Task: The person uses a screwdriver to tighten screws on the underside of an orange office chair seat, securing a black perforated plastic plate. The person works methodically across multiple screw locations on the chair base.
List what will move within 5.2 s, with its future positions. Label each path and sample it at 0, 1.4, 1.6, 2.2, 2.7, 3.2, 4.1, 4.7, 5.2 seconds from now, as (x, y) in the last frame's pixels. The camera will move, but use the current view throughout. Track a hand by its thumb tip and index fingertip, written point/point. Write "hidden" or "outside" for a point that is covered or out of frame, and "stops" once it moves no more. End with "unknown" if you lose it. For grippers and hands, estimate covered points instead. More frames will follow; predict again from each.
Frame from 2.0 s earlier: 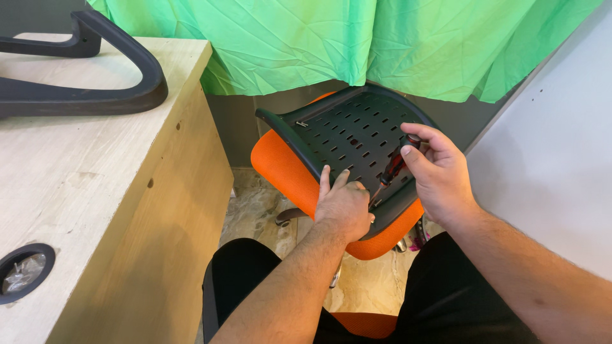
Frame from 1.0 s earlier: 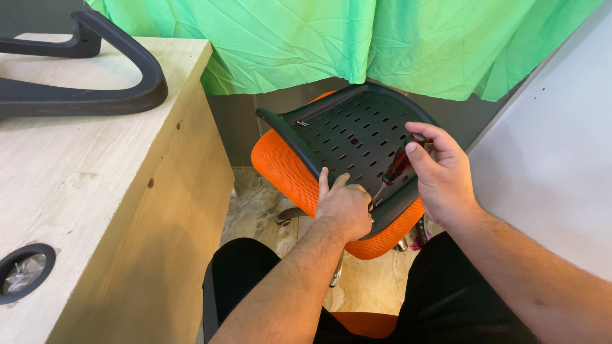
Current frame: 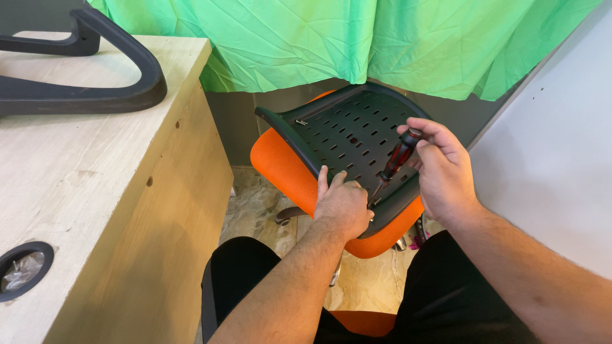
red and black screwdriver: (393, 166) (393, 166) (393, 165) (393, 164) (392, 167) (395, 164) (413, 177) stops
left hand: (370, 215)/(360, 199) (366, 215)/(362, 204) (370, 213)/(359, 203) (371, 210)/(360, 204) (369, 212)/(366, 200) (374, 209)/(363, 204) (357, 194)/(358, 198) (357, 209)/(357, 199) (357, 224)/(363, 208)
right hand: (421, 142)/(410, 125) (409, 141)/(406, 120) (416, 146)/(408, 123) (424, 141)/(414, 122) (406, 141)/(403, 121) (408, 149)/(416, 114) (424, 167)/(425, 153) (420, 170)/(420, 157) (419, 172)/(418, 159)

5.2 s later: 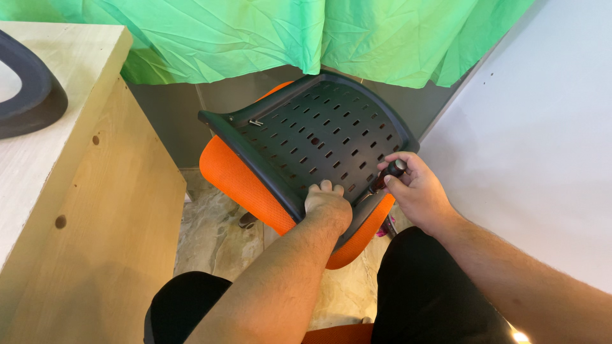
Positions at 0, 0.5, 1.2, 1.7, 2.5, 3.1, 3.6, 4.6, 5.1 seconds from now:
red and black screwdriver: (379, 183) (379, 183) (375, 190) (375, 197) (375, 197) (378, 196) (376, 198) (372, 197) (367, 196)
left hand: (325, 238)/(332, 217) (337, 224)/(338, 224) (338, 229)/(338, 229) (341, 225)/(341, 229) (345, 228)/(346, 230) (353, 222)/(350, 231) (360, 218)/(351, 231) (346, 229)/(346, 236) (369, 211)/(366, 197)
right hand: (388, 178)/(386, 163) (387, 177)/(385, 162) (385, 181)/(385, 167) (387, 186)/(386, 174) (386, 188)/(384, 175) (389, 185)/(388, 174) (382, 184)/(385, 180) (379, 192)/(374, 173) (370, 189)/(364, 171)

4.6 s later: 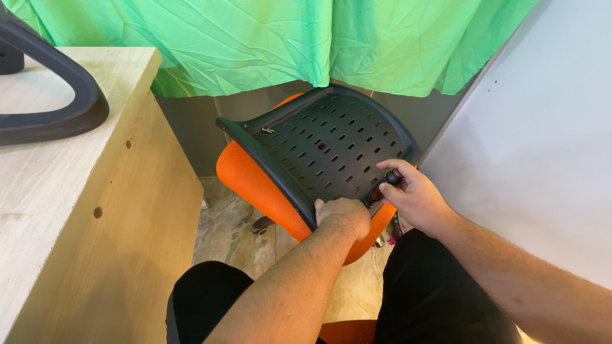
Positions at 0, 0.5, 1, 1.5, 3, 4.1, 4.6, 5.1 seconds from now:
left hand: (353, 222)/(353, 230) (373, 205)/(371, 193) (375, 208)/(363, 196) (372, 207)/(367, 198) (345, 225)/(343, 224) (346, 235)/(343, 225) (342, 235)/(342, 224) (337, 235)/(339, 224)
right hand: (383, 188)/(378, 171) (374, 184)/(368, 169) (376, 187)/(367, 175) (380, 192)/(376, 187) (379, 202)/(379, 191) (385, 197)/(390, 192) (384, 190)/(392, 183) (385, 190)/(393, 184)

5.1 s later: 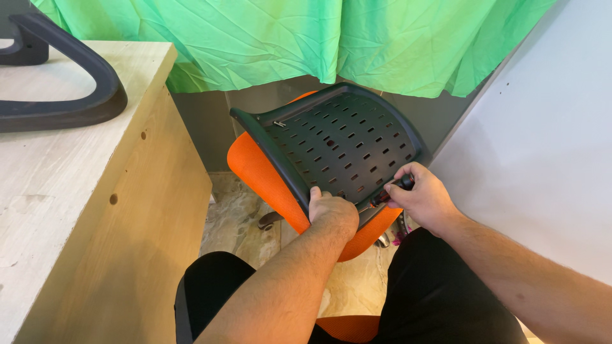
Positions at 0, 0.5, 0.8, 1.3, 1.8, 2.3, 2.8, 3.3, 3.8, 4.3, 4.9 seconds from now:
red and black screwdriver: (382, 197) (383, 197) (382, 196) (382, 197) (381, 198) (378, 193) (371, 194) (366, 194) (366, 198) stops
left hand: (340, 229)/(342, 220) (341, 229)/(341, 220) (346, 224)/(345, 217) (349, 222)/(345, 223) (349, 225)/(345, 223) (348, 220)/(346, 224) (348, 219)/(351, 221) (357, 210)/(351, 207) (351, 189)/(352, 188) (354, 190)/(360, 188) (354, 192)/(361, 190)
right hand: (388, 186)/(396, 182) (388, 187)/(397, 181) (388, 186)/(396, 181) (388, 187)/(396, 182) (388, 187)/(397, 182) (381, 192)/(385, 172) (375, 189)/(372, 178) (369, 185)/(363, 165) (369, 190)/(364, 163) (370, 186)/(366, 160) (368, 188)/(368, 185)

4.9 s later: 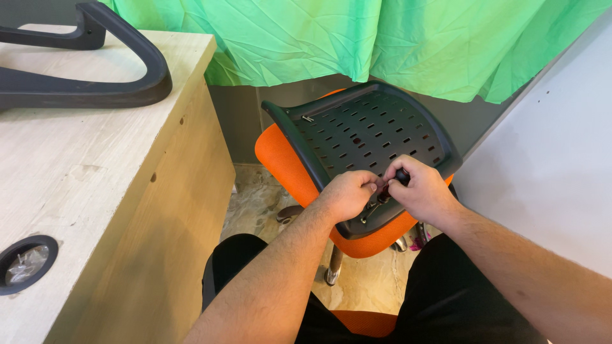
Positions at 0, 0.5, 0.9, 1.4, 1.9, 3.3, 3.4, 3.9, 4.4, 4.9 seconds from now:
red and black screwdriver: (384, 193) (384, 194) (380, 194) (377, 194) (380, 196) (392, 191) (394, 187) (396, 181) stops
left hand: (375, 186)/(382, 185) (380, 193)/(380, 185) (357, 183)/(347, 178) (343, 193)/(328, 203) (343, 194)/(327, 202) (359, 202)/(342, 205) (369, 196)/(356, 197) (398, 192)/(391, 180) stops
right hand: (390, 183)/(389, 179) (386, 186)/(377, 161) (379, 182)/(383, 172) (377, 183)/(385, 179) (387, 192)/(384, 182) (396, 175)/(391, 161) (404, 170)/(393, 153) (402, 164)/(393, 156) (406, 164)/(394, 157) (413, 163)/(400, 155)

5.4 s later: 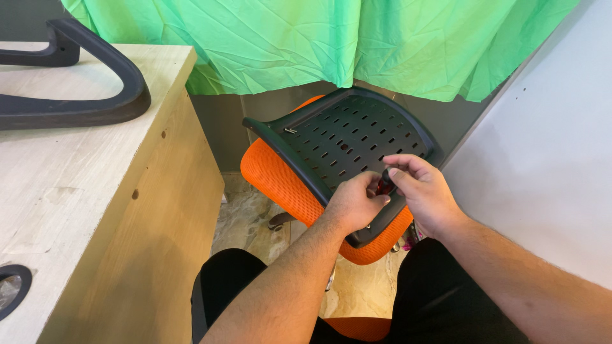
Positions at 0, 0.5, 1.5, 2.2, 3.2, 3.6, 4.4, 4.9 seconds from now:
right hand: (394, 171)/(384, 164) (395, 170)/(386, 163) (396, 164)/(386, 159) (401, 167)/(392, 157) (397, 168)/(389, 160) (402, 165)/(392, 157) (405, 164)/(398, 154) (401, 167)/(394, 155)

